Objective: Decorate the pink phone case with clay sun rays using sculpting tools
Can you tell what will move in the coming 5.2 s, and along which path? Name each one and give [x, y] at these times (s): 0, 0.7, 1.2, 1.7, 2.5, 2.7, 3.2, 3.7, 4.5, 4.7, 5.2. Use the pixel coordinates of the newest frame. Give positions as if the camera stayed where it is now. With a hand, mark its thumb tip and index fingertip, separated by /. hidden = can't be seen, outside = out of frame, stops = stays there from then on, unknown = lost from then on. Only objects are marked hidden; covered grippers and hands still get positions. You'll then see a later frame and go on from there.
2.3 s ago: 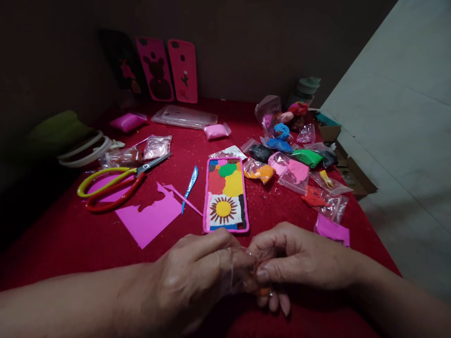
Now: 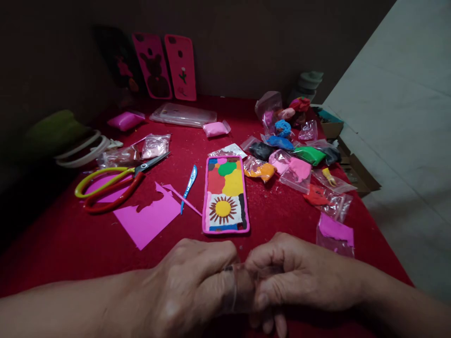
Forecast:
clear bag of brown clay: [247, 288] [247, 277] [248, 262] [267, 313] [276, 316] [267, 319] [271, 321] [276, 303] [291, 197] [290, 201] [290, 201]
clear bag of black clay: [259, 149] [259, 149] [259, 149] [259, 149] [259, 149] [259, 149] [259, 149] [259, 149] [259, 149] [259, 149] [260, 125]
left hand: [237, 300]/[258, 295] [230, 275]/[258, 293] [238, 259]/[238, 232] unknown
right hand: [252, 308]/[259, 314] [250, 281]/[246, 284] [253, 273]/[252, 273] [243, 291]/[251, 284] [255, 274]/[264, 281] [254, 297]/[257, 293] [254, 300]/[263, 303] [266, 276]/[281, 291] [283, 173]/[282, 173] [261, 144]/[260, 135] [249, 132]/[248, 110]

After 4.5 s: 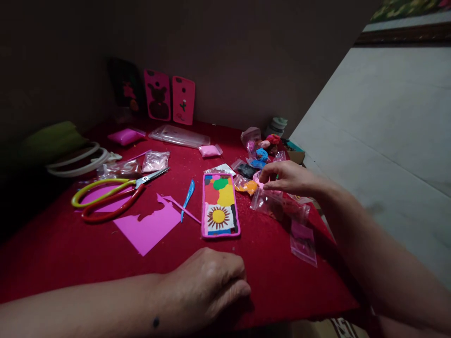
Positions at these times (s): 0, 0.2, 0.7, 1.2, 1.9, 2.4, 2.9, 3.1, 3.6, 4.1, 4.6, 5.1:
clear bag of black clay: [245, 170] [245, 170] [247, 153] [260, 236] [256, 278] [258, 279] [256, 273] [253, 269] [253, 276] [250, 274] [252, 240] [248, 251]
left hand: [250, 285]/[238, 300] [250, 290]/[238, 301] [247, 294]/[233, 302] [251, 248]/[246, 256] [247, 272]/[246, 295] [253, 283]/[247, 294] [260, 306]/[248, 317] [258, 300]/[246, 309] [241, 289]/[229, 301] [239, 274]/[232, 283] [237, 243]/[243, 241] [239, 253]/[240, 258]
right hand: [265, 188]/[264, 189] [248, 166]/[247, 160] [239, 157]/[239, 142] [261, 246]/[247, 208] [266, 287]/[250, 255] [257, 310]/[262, 295] [268, 305]/[268, 334] [264, 300]/[263, 321] [270, 300]/[269, 337] [247, 286]/[238, 252] [244, 250]/[240, 227] [238, 263]/[234, 228]

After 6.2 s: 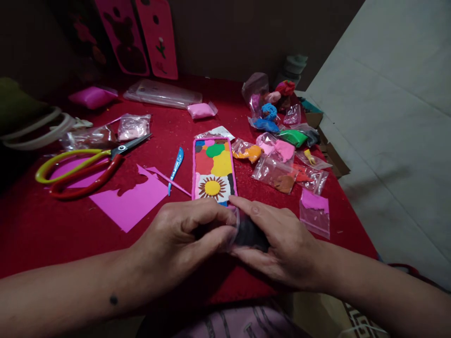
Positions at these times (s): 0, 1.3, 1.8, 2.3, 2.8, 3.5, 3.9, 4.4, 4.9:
clear bag of black clay: [247, 233] [251, 230] [251, 238] [266, 214] [264, 220] stops
left hand: [227, 226]/[231, 235] [235, 227]/[242, 239] [233, 231]/[239, 238] [228, 213]/[232, 220] [234, 226]/[222, 226] [234, 239]/[224, 233] [241, 237]/[246, 248] [244, 295]/[229, 270] [245, 290]/[234, 273]
right hand: [233, 250]/[230, 201] [236, 241]/[242, 231] [241, 235]/[241, 235] [258, 211]/[250, 203] [277, 192]/[268, 184] [264, 180]/[254, 180] [271, 177]/[261, 178] [270, 176]/[260, 178] [267, 180]/[257, 183]

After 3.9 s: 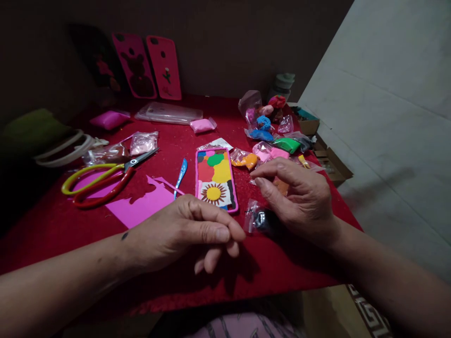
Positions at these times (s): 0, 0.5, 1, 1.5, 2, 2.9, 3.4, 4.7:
blue plastic sculpting tool: [181, 176] [181, 176] [181, 176] [181, 176] [181, 176] [181, 176] [183, 170] [153, 179]
left hand: [238, 232]/[244, 242] [242, 281]/[229, 262] [243, 278]/[233, 265] [241, 258]/[246, 260] [241, 271]/[239, 264] [229, 291]/[230, 298] [181, 174]/[175, 176] [151, 180]/[157, 167]
right hand: [263, 180]/[254, 181] [263, 179]/[254, 181] [260, 183]/[251, 185] [257, 189]/[248, 189] [246, 241]/[221, 232] [245, 209]/[243, 212] [247, 202]/[246, 204] [254, 189]/[254, 194]

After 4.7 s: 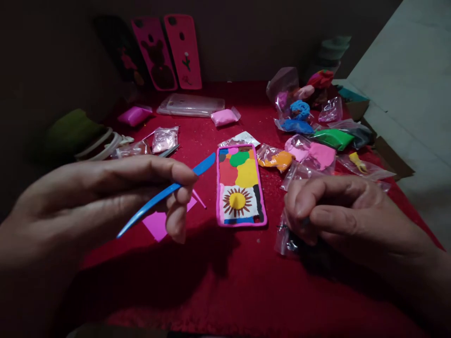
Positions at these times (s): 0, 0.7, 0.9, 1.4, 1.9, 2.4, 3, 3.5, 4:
blue plastic sculpting tool: [168, 192] [187, 201] [189, 198] stops
left hand: [165, 194]/[173, 174] [199, 202]/[205, 210] [202, 199]/[208, 208] [208, 198]/[212, 210] [206, 202]/[211, 208] [204, 202]/[209, 212] [202, 203]/[211, 209] [202, 203]/[210, 210] [200, 206]/[210, 213]
right hand: [303, 215]/[300, 219] [286, 227]/[285, 232] [282, 227]/[282, 230] [282, 228]/[284, 231] [281, 224]/[284, 227] [280, 226]/[282, 226] [280, 226]/[281, 226] [281, 229]/[284, 228] [280, 230]/[284, 232]

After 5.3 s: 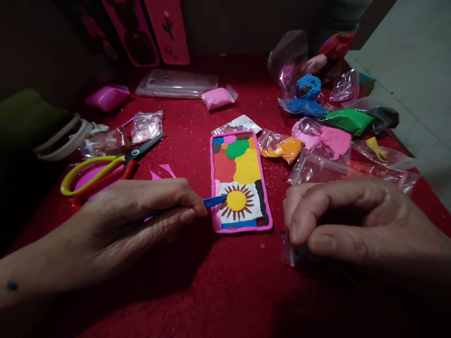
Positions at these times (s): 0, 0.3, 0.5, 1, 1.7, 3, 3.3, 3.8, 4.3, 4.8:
blue plastic sculpting tool: [175, 208] [176, 208] [176, 208] [164, 206] [171, 205] [193, 167] stops
small piece of black clay: hidden hidden hidden hidden hidden hidden hidden hidden [276, 203] [282, 213]
left hand: [190, 217]/[202, 224] [191, 218]/[201, 224] [192, 219]/[205, 226] [185, 214]/[199, 224] [193, 212]/[204, 220] [219, 217]/[232, 197] [291, 237]/[305, 220] [292, 212]/[275, 238] [298, 219]/[276, 255] [282, 219]/[275, 228]
right hand: [298, 245]/[302, 251] [296, 245]/[297, 250] [299, 248]/[301, 251] [306, 241]/[303, 249] [304, 243]/[302, 251] [288, 204]/[283, 209] [300, 227]/[297, 233] [318, 225]/[286, 218] [292, 242]/[280, 239] [301, 221]/[291, 219]

